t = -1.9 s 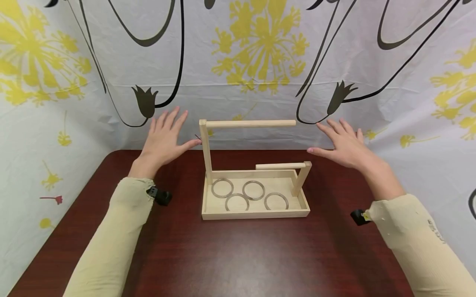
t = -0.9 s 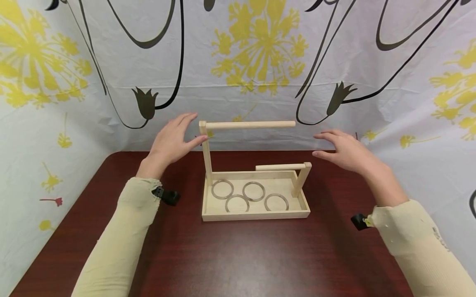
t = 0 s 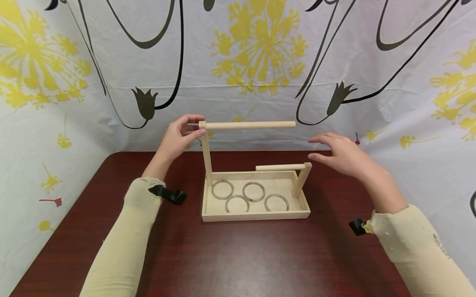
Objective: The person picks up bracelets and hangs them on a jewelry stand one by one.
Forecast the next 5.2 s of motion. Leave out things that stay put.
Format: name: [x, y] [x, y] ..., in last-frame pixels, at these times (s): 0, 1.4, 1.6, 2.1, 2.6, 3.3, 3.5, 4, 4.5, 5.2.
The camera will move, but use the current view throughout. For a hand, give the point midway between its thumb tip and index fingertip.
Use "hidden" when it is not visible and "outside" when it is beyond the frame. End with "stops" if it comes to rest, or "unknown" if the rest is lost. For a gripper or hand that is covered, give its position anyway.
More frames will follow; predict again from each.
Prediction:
right hand: [313, 149] [301, 153] [298, 154] [287, 157] [274, 161] [252, 171] [246, 174] [229, 185] [224, 184] [221, 185]

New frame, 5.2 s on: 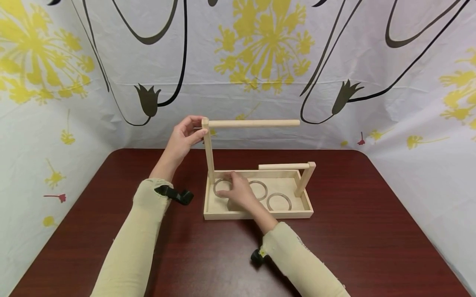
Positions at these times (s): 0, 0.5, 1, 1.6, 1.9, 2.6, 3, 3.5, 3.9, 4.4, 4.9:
translucent pale pink bangle: [224, 188] [224, 188] [222, 184] [224, 172] [237, 161] [279, 137] [294, 125] [295, 122] [291, 123] [280, 127] [274, 130]
right hand: [224, 184] [224, 187] [223, 182] [225, 170] [238, 159] [281, 133] [297, 123] [299, 118] [297, 118] [293, 122] [289, 124]

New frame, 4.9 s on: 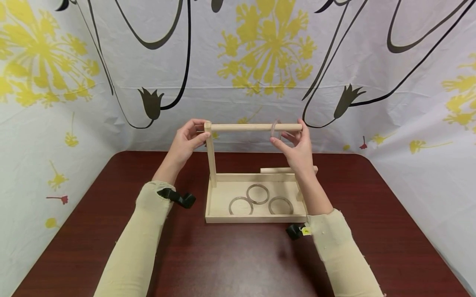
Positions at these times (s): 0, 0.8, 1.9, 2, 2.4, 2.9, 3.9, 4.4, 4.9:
translucent pale pink bangle: [241, 207] [241, 207] [241, 207] [241, 207] [241, 207] [237, 206] [229, 203] [229, 194] [227, 190]
right hand: [291, 128] [300, 130] [257, 175] [252, 184] [246, 198] [245, 201] [228, 203] [229, 192] [228, 188]

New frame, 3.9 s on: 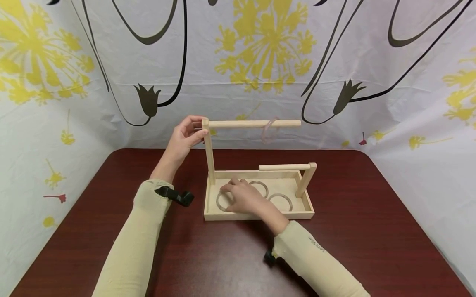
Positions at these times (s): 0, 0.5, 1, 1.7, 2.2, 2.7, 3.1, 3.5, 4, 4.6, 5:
translucent pale pink bangle: [228, 200] [228, 191] [226, 188] [247, 166] [288, 134] [296, 127] [292, 128] [288, 131] [285, 131] stops
left hand: [211, 125] [211, 126] [212, 125] [211, 126] [211, 126] [211, 126] [211, 126] [211, 126] [211, 127] [209, 130] [215, 139]
right hand: [227, 201] [227, 190] [227, 186] [249, 164] [291, 131] [300, 122] [296, 124] [295, 127] [294, 127] [302, 129] [308, 141]

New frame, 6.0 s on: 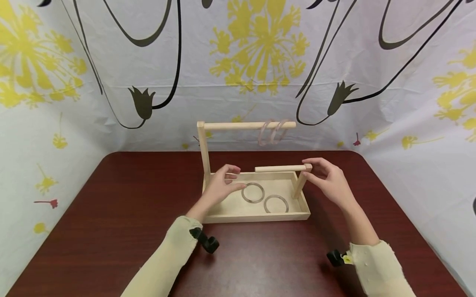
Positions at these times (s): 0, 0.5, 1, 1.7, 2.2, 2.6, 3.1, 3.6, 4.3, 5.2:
translucent grayish bangle: [253, 192] [253, 192] [252, 193] [244, 176] [249, 170] [260, 171] [270, 174] stops
translucent pale pink bangle: [276, 205] [276, 205] [276, 205] [276, 205] [276, 205] [276, 205] [276, 205] [276, 205] [276, 205] [265, 203]
left hand: [247, 177] [257, 190] [256, 192] [247, 176] [255, 170] [265, 170] [274, 173] [273, 178] [276, 197] [269, 203]

